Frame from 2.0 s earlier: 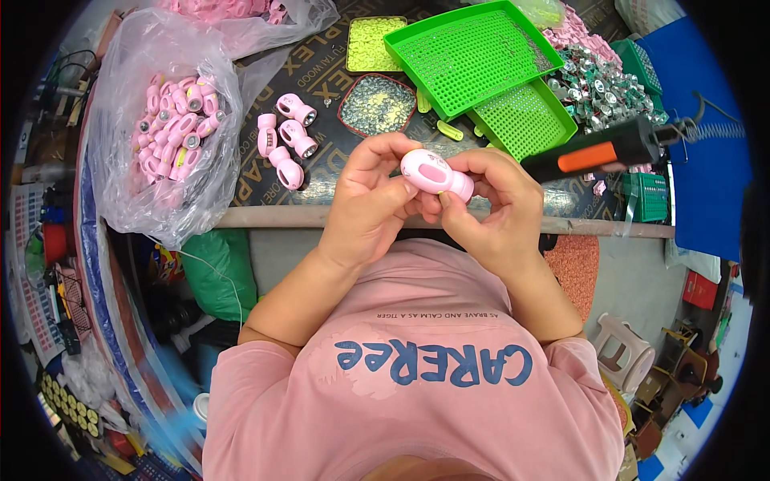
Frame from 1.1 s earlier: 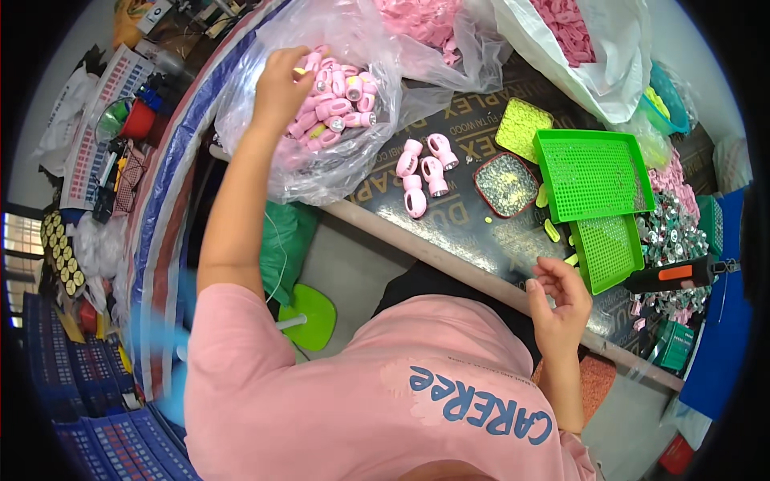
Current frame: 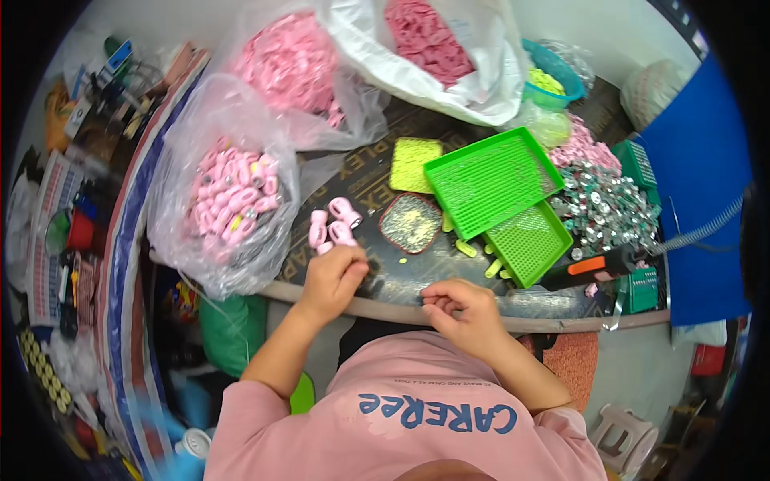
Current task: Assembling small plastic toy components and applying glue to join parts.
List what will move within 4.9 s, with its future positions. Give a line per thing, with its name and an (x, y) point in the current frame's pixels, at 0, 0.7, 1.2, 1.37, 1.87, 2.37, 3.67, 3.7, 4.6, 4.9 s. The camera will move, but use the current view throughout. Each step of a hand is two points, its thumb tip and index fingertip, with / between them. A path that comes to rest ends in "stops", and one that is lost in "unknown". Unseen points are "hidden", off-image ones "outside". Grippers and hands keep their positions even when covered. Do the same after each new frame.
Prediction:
pink toy flashlight: hidden hidden hidden hidden hidden hidden (237, 150) (240, 146) (253, 144) (251, 148)
left hand: (363, 262)/(361, 262) (483, 84)/(479, 74) (463, 85)/(461, 80) (434, 152)/(432, 124) (190, 173)/(197, 174) (177, 172)/(187, 164) (235, 264)/(240, 255) (253, 264)/(258, 254) (315, 256)/(312, 240) (314, 254)/(311, 239)
right hand: (429, 308)/(429, 294) (460, 313)/(457, 300) (461, 298)/(455, 281) (460, 291)/(454, 275) (353, 276)/(345, 264) (221, 163)/(213, 158) (238, 151)/(231, 155) (239, 148)/(233, 152) (248, 151)/(249, 143) (249, 156)/(246, 139)

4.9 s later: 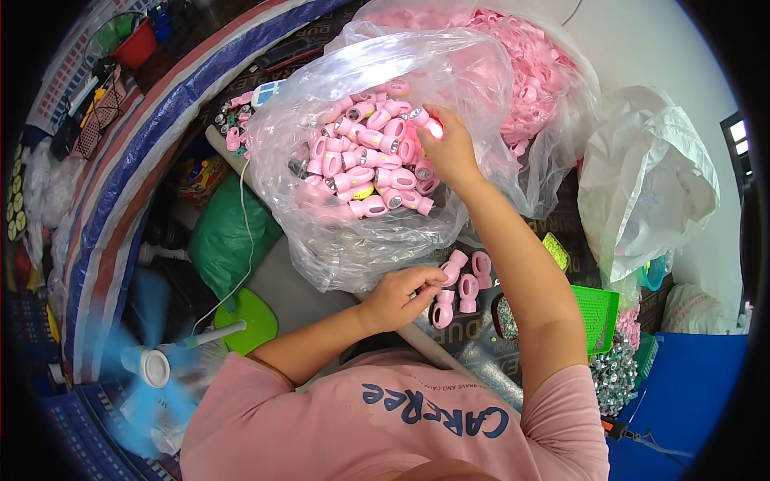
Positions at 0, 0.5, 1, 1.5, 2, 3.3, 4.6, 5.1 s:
small clear plastic bag: hidden hidden hidden hidden hidden (597, 318) (526, 355) (499, 389)
left hand: (436, 291)/(443, 278) (434, 292)/(442, 282) (416, 284)/(426, 270) (412, 278)/(420, 265) (408, 275)/(414, 264) (581, 347)/(599, 289) (506, 352)/(502, 349) (502, 370)/(513, 383)
right hand: (421, 129)/(427, 107) (421, 130)/(430, 106) (437, 147)/(438, 134) (638, 197)/(641, 189) (695, 253)/(697, 251) (583, 338)/(598, 331) (514, 380)/(542, 357) (499, 382)/(500, 368)

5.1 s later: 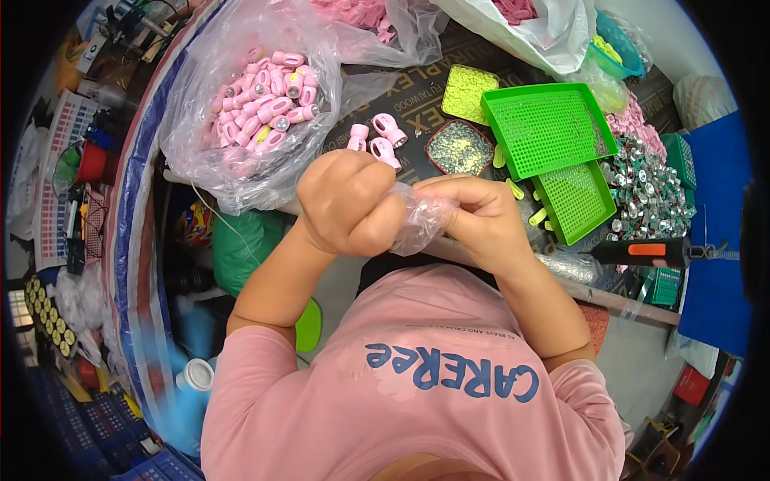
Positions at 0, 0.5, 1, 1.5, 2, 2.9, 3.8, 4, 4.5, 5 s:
small clear plastic bag: (420, 219) (406, 197) (413, 223) (407, 211) (470, 169) (470, 167) (457, 175) (468, 182) (463, 191) (445, 176)
left hand: (407, 193)/(396, 189) (404, 196)/(352, 193) (409, 187)/(398, 153) (418, 199)/(399, 133) (416, 201)/(393, 159) (435, 203)/(440, 196) (437, 245)/(453, 176) (475, 247)/(483, 198) (436, 221)/(433, 217) (384, 178)/(383, 171)
right hand: (426, 214)/(414, 195) (451, 189)/(441, 185) (419, 225)/(405, 193) (442, 228)/(430, 215) (497, 161)/(478, 138) (514, 165)/(515, 136) (511, 137)/(504, 131) (518, 127)/(505, 110) (510, 185)/(502, 144) (499, 172)/(497, 167)

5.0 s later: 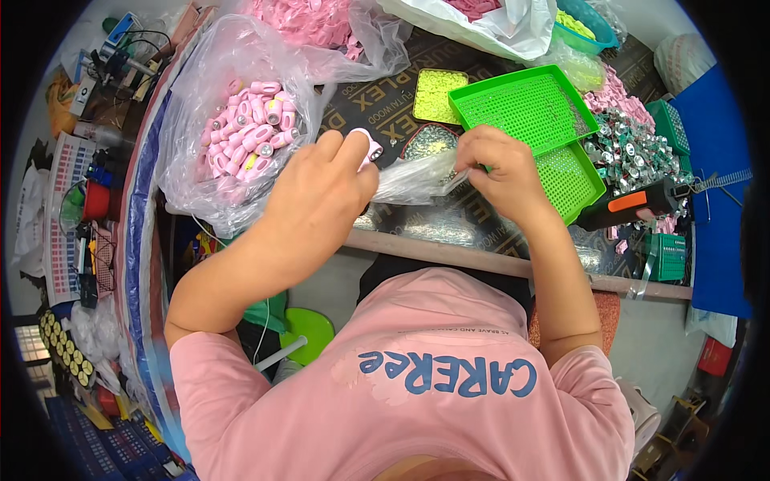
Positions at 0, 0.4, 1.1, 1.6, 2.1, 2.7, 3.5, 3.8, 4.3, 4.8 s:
small clear plastic bag: (415, 180) (421, 122) (425, 144) (411, 187) (392, 152) (405, 177) (502, 56) (587, 40) outside hidden
left hand: (355, 190)/(353, 184) (406, 82)/(420, 79) (420, 136)/(432, 129) (414, 217)/(425, 195) (393, 156)/(388, 140) (392, 191)/(393, 174) (485, 76)/(510, 57) (591, 41)/(595, 41) outside (586, 40)/(545, 6)
right hand: (473, 169)/(468, 164) (426, 168)/(425, 155) (444, 125)/(445, 120) (425, 208)/(403, 166) (407, 169)/(416, 157) (413, 144)/(411, 140) (465, 188)/(462, 170) (507, 184)/(504, 167) (485, 230)/(476, 218) (479, 242)/(470, 230)

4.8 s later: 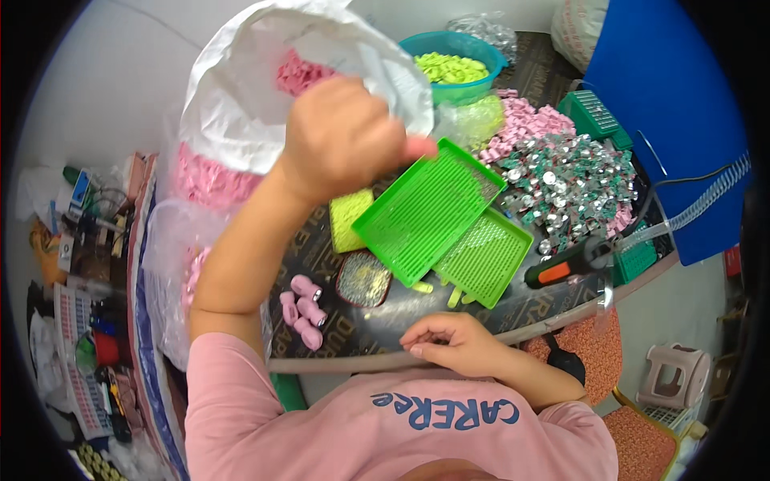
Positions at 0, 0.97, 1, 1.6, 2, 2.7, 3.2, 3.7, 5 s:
pink toy flashlight: (310, 311) (310, 311) (310, 311) (310, 311) (312, 314) (337, 313) (364, 327) (388, 329) (384, 334)
small yellow battery cover: hidden hidden hidden (414, 294) (414, 288) (412, 316) (408, 323) (404, 320) (393, 331)
left hand: (429, 143)/(374, 135) (289, 339)/(295, 325) (283, 341)/(293, 328) (269, 332)/(293, 343) (298, 319)/(306, 308) (338, 320)/(336, 294) (365, 336)/(361, 323) (381, 337)/(381, 331) (389, 342)/(394, 332)
right hand: (413, 352)/(404, 344) (400, 370)/(396, 365) (403, 372)/(402, 367) (422, 345)/(420, 338) (432, 300)/(423, 289) (419, 316)/(414, 313) (416, 325)/(409, 321) (413, 326)/(407, 311) (410, 334)/(405, 322)

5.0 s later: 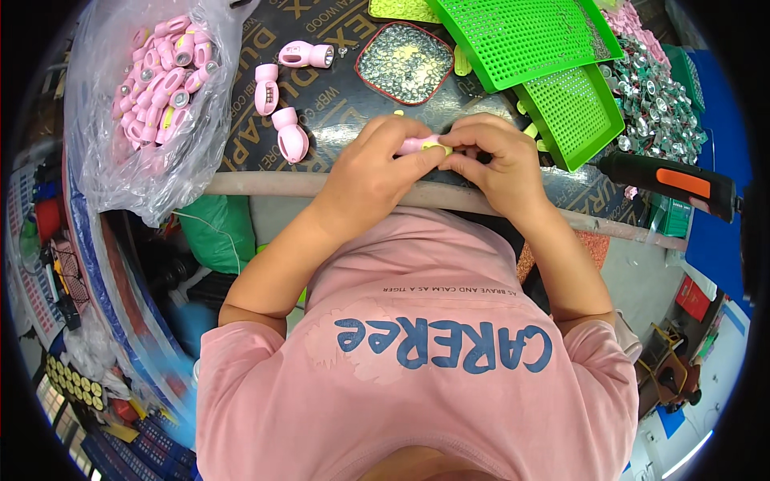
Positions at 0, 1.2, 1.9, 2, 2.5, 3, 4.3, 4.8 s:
pink toy flashlight: (417, 148) (462, 144) (464, 145) stops
small yellow battery cover: (437, 147) (469, 142) (470, 141) (469, 141) (467, 142) (464, 139) (482, 136) (482, 135)
black and orange electric screwdriver: (674, 183) outside outside outside (643, 69) (564, 62) (693, 105) (664, 79)
left hand: (416, 163)/(434, 150) (450, 171)/(468, 151) (453, 172)/(471, 152) (453, 171)/(470, 152) (455, 172)/(472, 151) (456, 173)/(468, 155) (448, 161)/(474, 135) (449, 162)/(467, 130)

